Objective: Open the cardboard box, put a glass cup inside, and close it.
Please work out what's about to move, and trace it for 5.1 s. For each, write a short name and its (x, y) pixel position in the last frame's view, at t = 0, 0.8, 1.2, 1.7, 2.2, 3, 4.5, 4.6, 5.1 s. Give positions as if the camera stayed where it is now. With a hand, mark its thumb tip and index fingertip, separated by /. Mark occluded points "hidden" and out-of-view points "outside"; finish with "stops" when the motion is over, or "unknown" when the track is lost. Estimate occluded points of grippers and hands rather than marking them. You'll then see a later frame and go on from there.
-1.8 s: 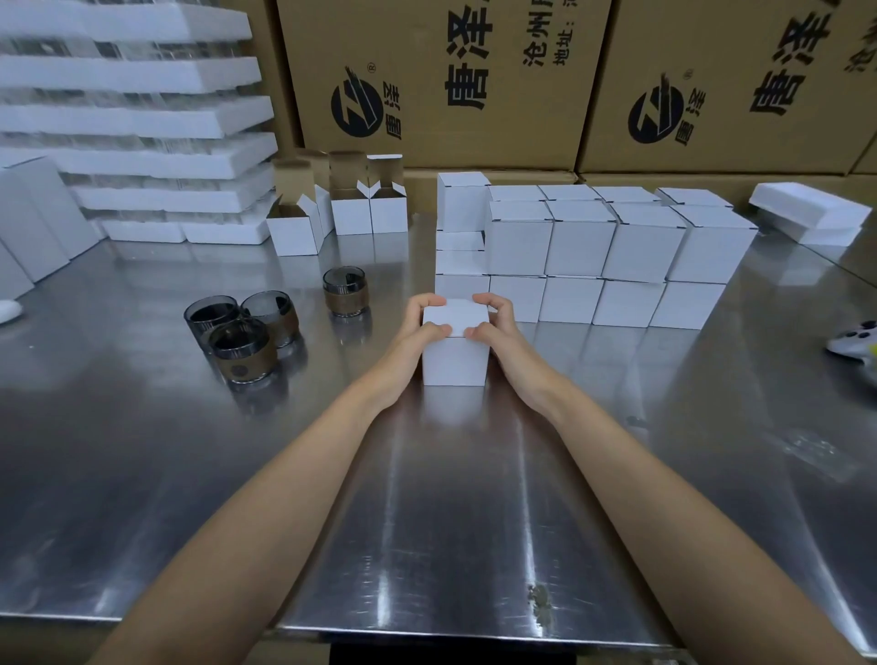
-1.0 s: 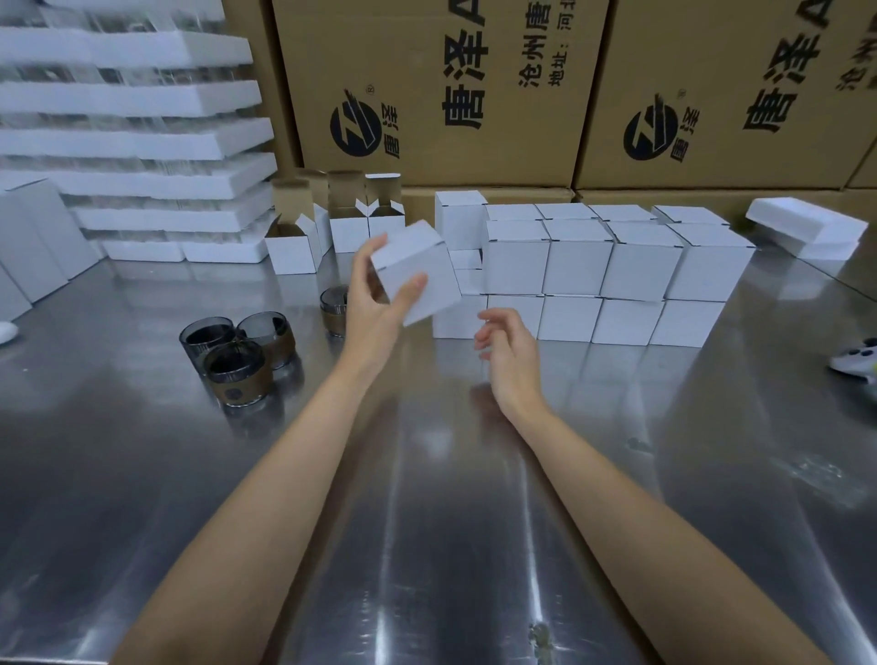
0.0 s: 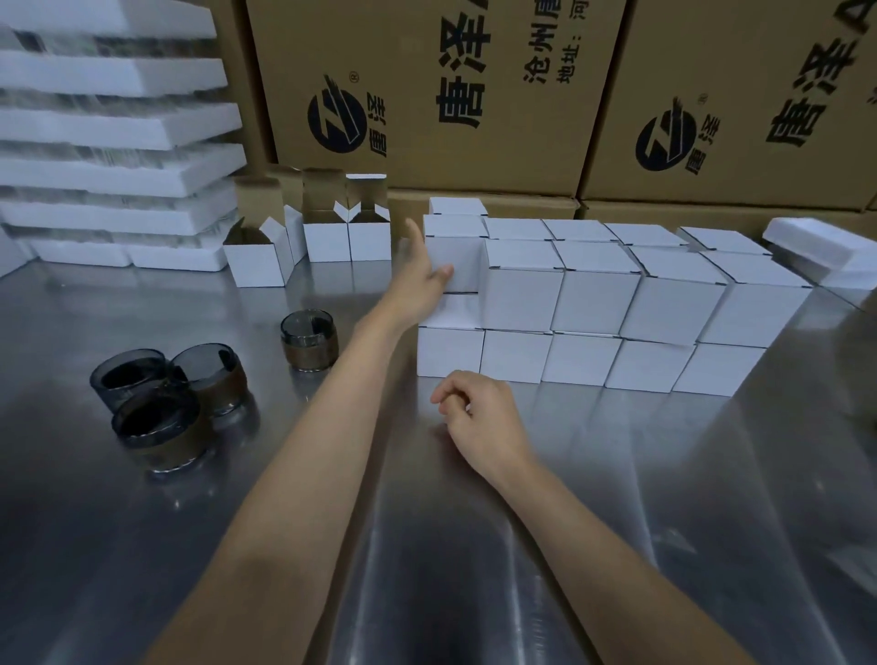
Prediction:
white cardboard box: (369, 236) (369, 236) (369, 236) (369, 236) (374, 227) (371, 345) (497, 438) (498, 436) (493, 418)
left hand: (448, 264)/(411, 220) (434, 390)/(443, 416) (362, 327)/(381, 339) (388, 243)/(385, 238) (370, 250)/(370, 228) (354, 362)/(364, 332) (442, 354)/(437, 385) (470, 366)/(455, 377) (467, 371)/(450, 382)
right hand: (459, 401)/(433, 403) (449, 399)/(444, 401) (432, 385)/(433, 391) (396, 390)/(393, 404) (400, 388)/(391, 399) (510, 381)/(488, 379) (512, 388)/(521, 356) (506, 378)/(535, 353) (555, 388)/(533, 371)

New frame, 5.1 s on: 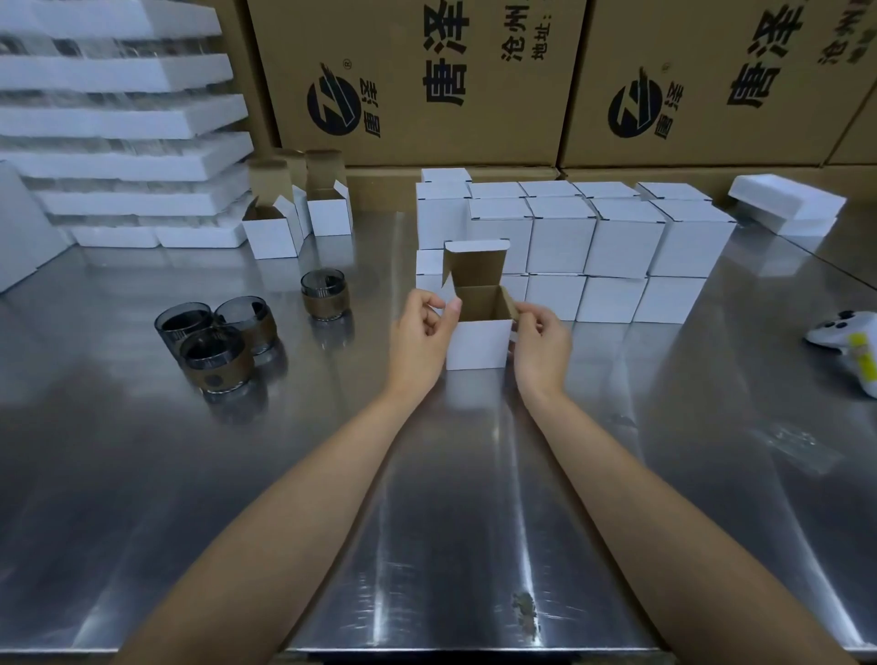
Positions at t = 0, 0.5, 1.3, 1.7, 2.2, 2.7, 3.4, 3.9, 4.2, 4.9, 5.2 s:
white cardboard box: (477, 332) (464, 329) (454, 342) (447, 342) stops
glass cup with brown sleeve: (325, 293) (325, 293) (325, 293) (325, 293) (325, 290) (364, 301) (364, 265) (438, 288) (445, 294) (450, 320) (451, 323)
left hand: (456, 301)/(444, 312) (412, 310)/(419, 319) (418, 320)/(405, 324) (412, 317)/(398, 327) (350, 301)/(329, 282) (387, 314)/(364, 279) (363, 264)/(352, 254) (436, 291)/(433, 272) (453, 317)/(442, 301) (454, 328)/(438, 342) (399, 285)/(423, 283)
right hand: (530, 316)/(512, 304) (501, 303)/(495, 309) (488, 319)/(465, 285) (477, 314)/(453, 290) (439, 354)/(452, 291) stops

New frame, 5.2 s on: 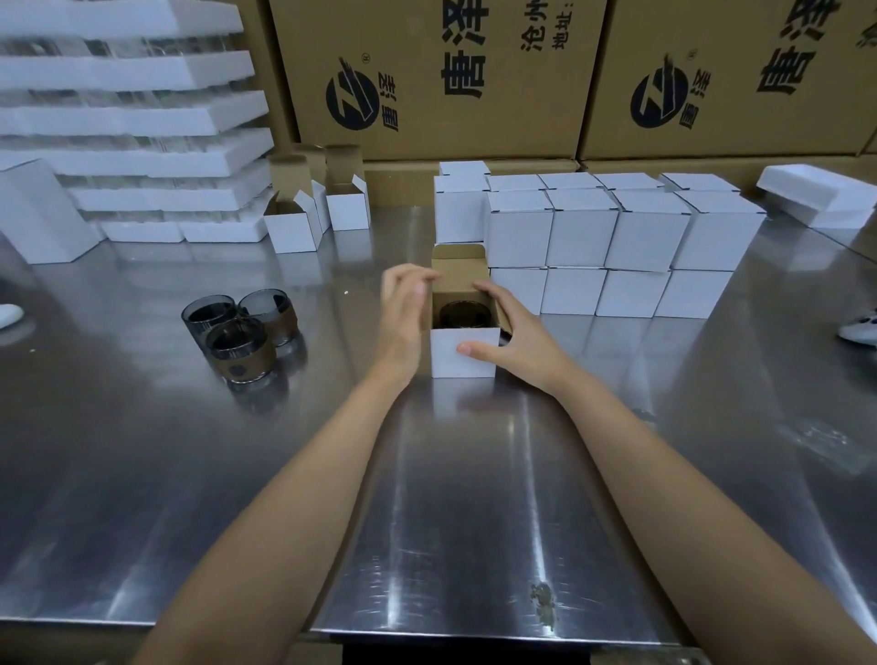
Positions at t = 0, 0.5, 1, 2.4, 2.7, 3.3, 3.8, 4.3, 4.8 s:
white cardboard box: (465, 340) (465, 340) (465, 340) (463, 338) (462, 340) (461, 340) (447, 331) (433, 216) (457, 229)
left hand: (418, 278)/(442, 277) (447, 304)/(457, 294) (448, 313)/(455, 294) (447, 290)/(459, 296) (467, 298)/(458, 284) (460, 320)/(462, 292) (456, 340)/(443, 283) (432, 206)/(396, 187) (460, 248)/(430, 222)
right hand: (457, 344)/(470, 283) (456, 345)/(471, 284) (504, 300)/(479, 288) (475, 306)/(474, 296) (476, 299)/(476, 299) (470, 322)/(464, 305) (474, 304)/(480, 285) (460, 322)/(447, 300) (460, 322)/(445, 319)

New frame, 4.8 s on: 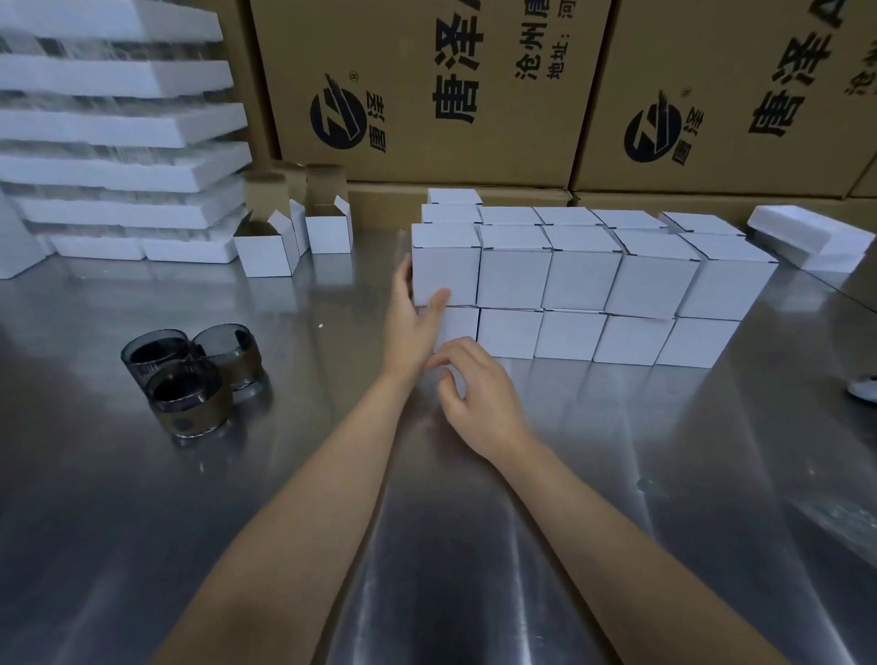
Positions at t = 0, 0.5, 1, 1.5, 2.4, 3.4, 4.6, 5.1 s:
white cardboard box: (329, 229) (329, 229) (329, 229) (329, 229) (329, 229) (340, 256) (421, 377) (445, 377)
left hand: (448, 285)/(416, 255) (428, 296)/(401, 266) (423, 343)/(402, 312) (444, 328)/(415, 275) (345, 270)/(347, 263) (356, 267)/(345, 273) (399, 334)/(394, 317) (405, 340)/(404, 316)
right hand: (447, 371)/(430, 366) (453, 372)/(439, 376) (450, 394)/(431, 402) (441, 397)/(430, 404) (370, 339)/(376, 344) (369, 329)/(369, 335) (498, 361)/(477, 360) (462, 339)/(478, 328)

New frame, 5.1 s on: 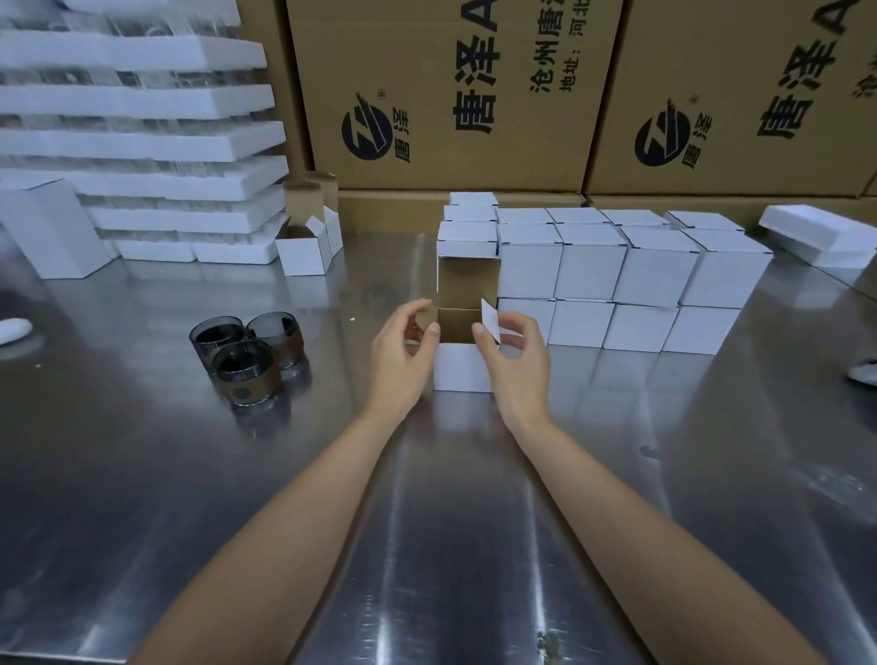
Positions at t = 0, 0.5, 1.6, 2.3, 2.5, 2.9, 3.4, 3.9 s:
white cardboard box: (466, 354) (465, 351) (458, 355) (459, 355) (459, 355) (459, 355) (447, 359) (447, 363)
glass cup with brown sleeve: (275, 339) (275, 339) (310, 333) (403, 336) (402, 336) (397, 328) (390, 275) (445, 314)
left hand: (431, 323)/(430, 302) (420, 327)/(423, 341) (362, 343)/(353, 310) (413, 357)/(396, 309) (427, 358)/(381, 302) (422, 340)/(379, 296) (399, 286)/(374, 261) (459, 327)/(439, 290)
right hand: (480, 322)/(495, 313) (469, 333)/(488, 319) (448, 353)/(486, 325) (448, 352)/(488, 324) (447, 352)/(487, 325) (448, 352)/(487, 324) (434, 362)/(473, 327) (431, 359)/(473, 329)

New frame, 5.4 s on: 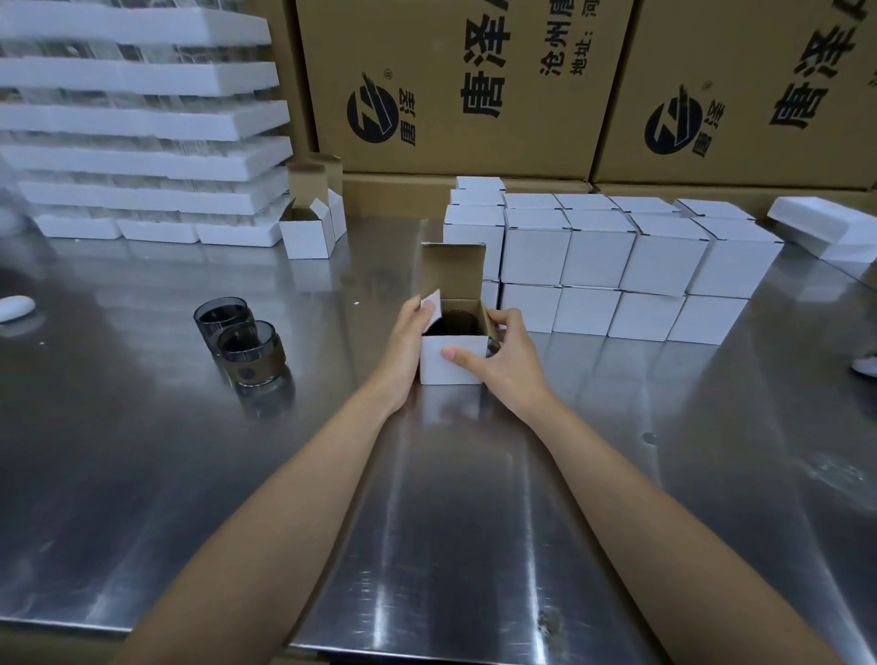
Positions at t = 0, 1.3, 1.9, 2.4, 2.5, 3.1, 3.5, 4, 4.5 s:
white cardboard box: (454, 347) (457, 345) (456, 346) (456, 346) (456, 345) (456, 346) (400, 316) (399, 285) (426, 258)
left hand: (430, 305)/(441, 297) (430, 308)/(445, 302) (454, 308)/(448, 298) (454, 310)/(447, 300) (455, 313)/(448, 299) (457, 333)/(456, 304) (399, 312)/(370, 267) (393, 299)/(378, 264) (417, 272)/(407, 238)
right hand: (442, 346)/(480, 315) (483, 322)/(472, 299) (472, 312)/(475, 297) (472, 314)/(473, 297) (470, 315)/(473, 298) (476, 332)/(458, 316) (464, 337)/(455, 309) (431, 369)/(436, 361) (422, 335)/(439, 349)

